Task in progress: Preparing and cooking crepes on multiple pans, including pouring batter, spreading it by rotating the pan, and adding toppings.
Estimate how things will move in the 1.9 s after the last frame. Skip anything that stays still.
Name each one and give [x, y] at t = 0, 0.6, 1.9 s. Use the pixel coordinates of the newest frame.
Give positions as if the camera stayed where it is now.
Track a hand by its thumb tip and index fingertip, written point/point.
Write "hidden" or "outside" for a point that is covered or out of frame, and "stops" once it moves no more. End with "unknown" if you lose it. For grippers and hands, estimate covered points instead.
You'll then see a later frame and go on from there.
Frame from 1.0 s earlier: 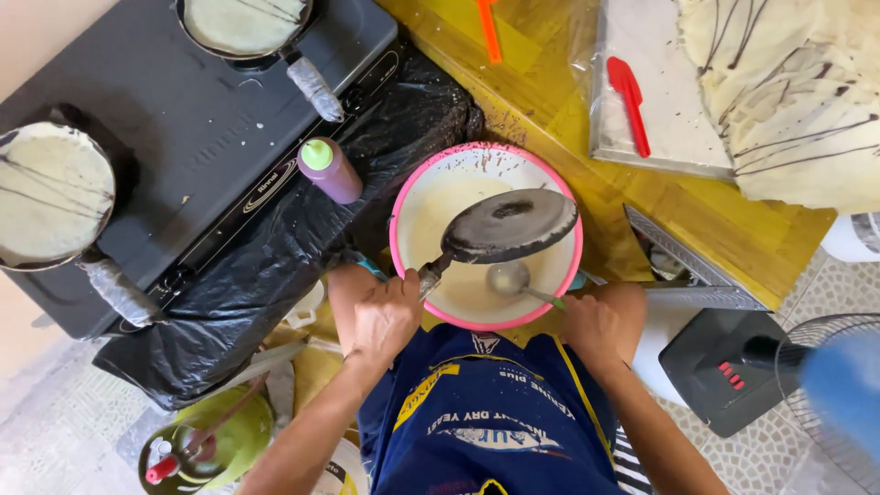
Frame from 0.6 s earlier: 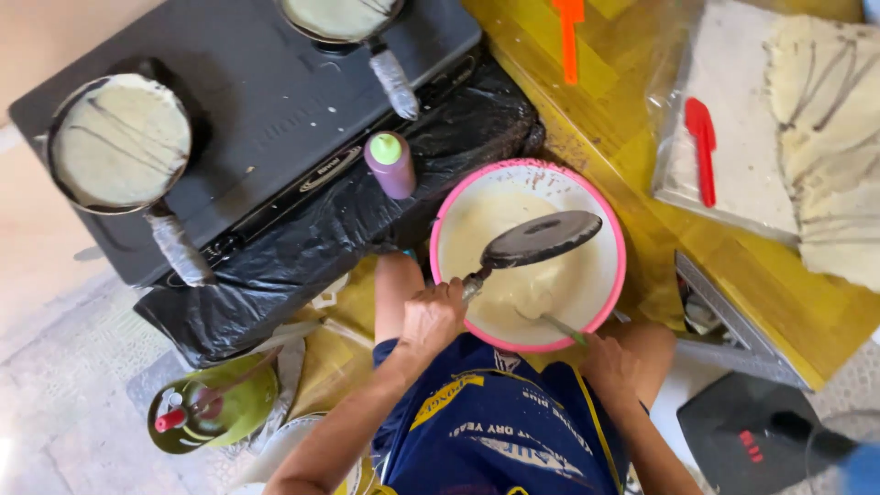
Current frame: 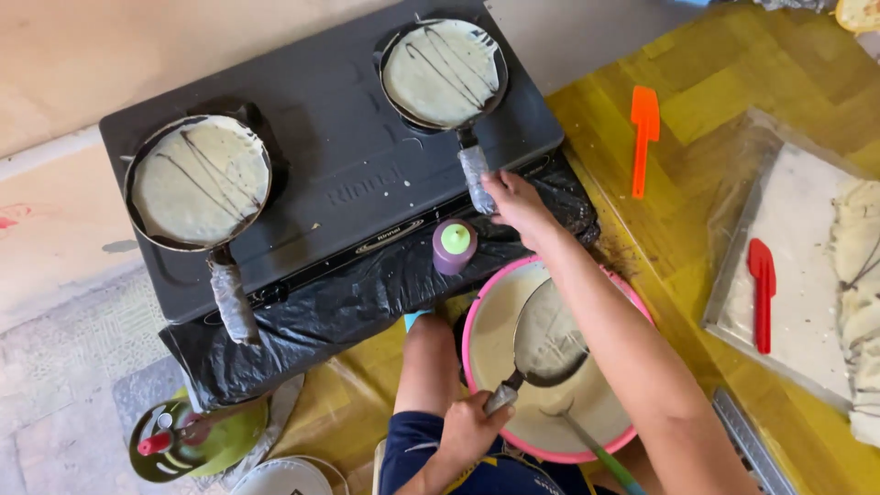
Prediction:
small crepe pan with wrapped handle: [550, 337] [460, 77] [503, 90]
small crepe pan with wrapped handle: [443, 77] [747, 153] outside
left hand: [513, 407]/[493, 412] [492, 151]/[491, 165] [617, 384]/[613, 366]
right hand: [486, 179]/[484, 185] [767, 327]/[722, 283] [877, 358]/outside

